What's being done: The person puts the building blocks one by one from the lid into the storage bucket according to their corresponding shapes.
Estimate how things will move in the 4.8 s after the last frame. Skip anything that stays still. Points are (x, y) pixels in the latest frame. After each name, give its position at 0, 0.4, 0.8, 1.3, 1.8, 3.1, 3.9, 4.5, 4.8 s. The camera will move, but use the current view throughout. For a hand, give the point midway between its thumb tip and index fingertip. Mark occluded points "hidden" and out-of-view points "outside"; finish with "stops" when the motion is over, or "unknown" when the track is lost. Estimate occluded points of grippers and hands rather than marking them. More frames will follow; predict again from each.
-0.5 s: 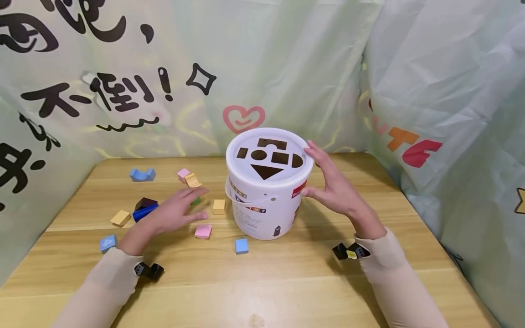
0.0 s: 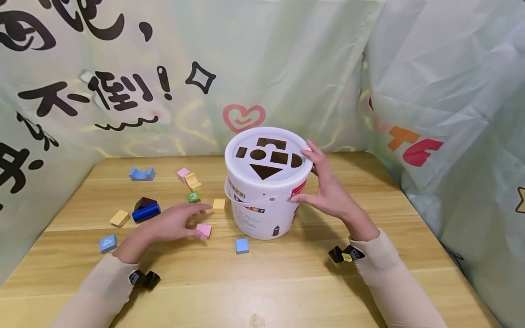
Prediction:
pink wooden block: (204, 231) (204, 231) (203, 233) (202, 232) (204, 227) (201, 227) (197, 215) (191, 188) (198, 170)
left hand: (213, 223) (210, 233) (208, 234) (210, 234) (212, 232) (213, 234) (204, 218) (199, 191) (207, 174)

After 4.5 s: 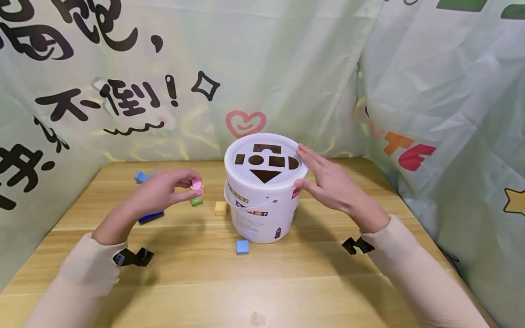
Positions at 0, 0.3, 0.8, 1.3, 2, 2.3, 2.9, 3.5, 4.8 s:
pink wooden block: (197, 187) (204, 169) (240, 150) (274, 149) (294, 157) (294, 160) hidden hidden hidden
left hand: (204, 190) (212, 173) (247, 150) (280, 147) (298, 157) (296, 161) (284, 158) (247, 161) (220, 212)

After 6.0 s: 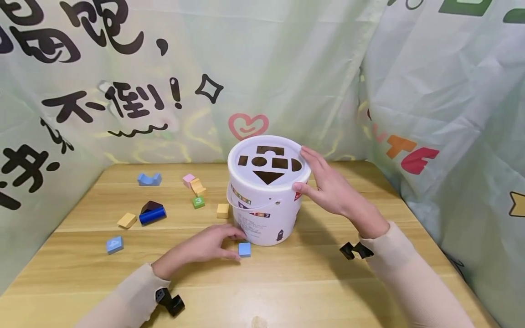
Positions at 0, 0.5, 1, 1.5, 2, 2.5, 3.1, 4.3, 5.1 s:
light blue square block: (244, 250) (245, 249) (244, 249) (241, 243) (233, 229) (222, 211) (217, 181) (237, 150) (245, 157)
left hand: (247, 252) (248, 253) (248, 251) (244, 245) (235, 231) (222, 212) (217, 180) (242, 148) (250, 155)

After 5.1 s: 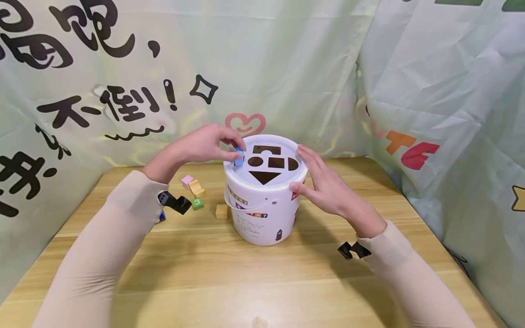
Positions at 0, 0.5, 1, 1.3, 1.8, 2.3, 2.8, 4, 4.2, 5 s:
yellow cube block: (221, 211) (221, 211) (221, 211) (221, 211) (221, 211) (221, 211) (221, 211) (221, 211) (219, 211) (206, 196)
left hand: (245, 156) (246, 157) (241, 163) (240, 164) (237, 170) (229, 168) (211, 177) (224, 207) (225, 209) (211, 194)

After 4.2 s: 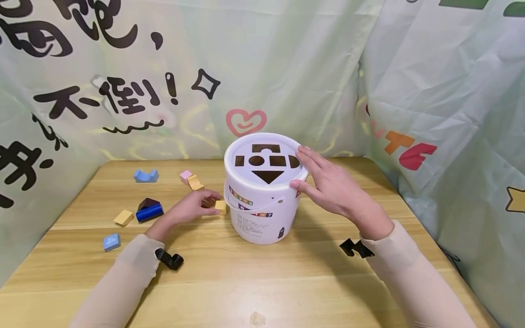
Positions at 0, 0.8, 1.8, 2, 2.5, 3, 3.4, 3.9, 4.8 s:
yellow cube block: (220, 207) (208, 191) (209, 156) (220, 155) (255, 153) (275, 149) (282, 153) (280, 163) hidden
left hand: (225, 205) (211, 190) (210, 155) (222, 153) (256, 151) (276, 147) (283, 151) (284, 154) (250, 153)

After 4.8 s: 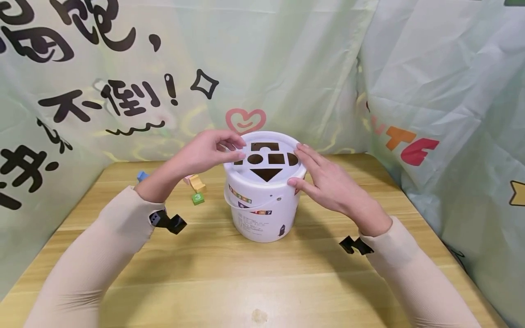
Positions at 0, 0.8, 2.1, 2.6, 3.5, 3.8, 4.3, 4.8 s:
green number block: (198, 198) (198, 198) (198, 198) (197, 197) (193, 197) (192, 191) (192, 184) (186, 166)
left hand: (248, 152) (208, 169) (196, 196) (199, 197) (197, 198) (196, 191) (197, 182) (190, 162)

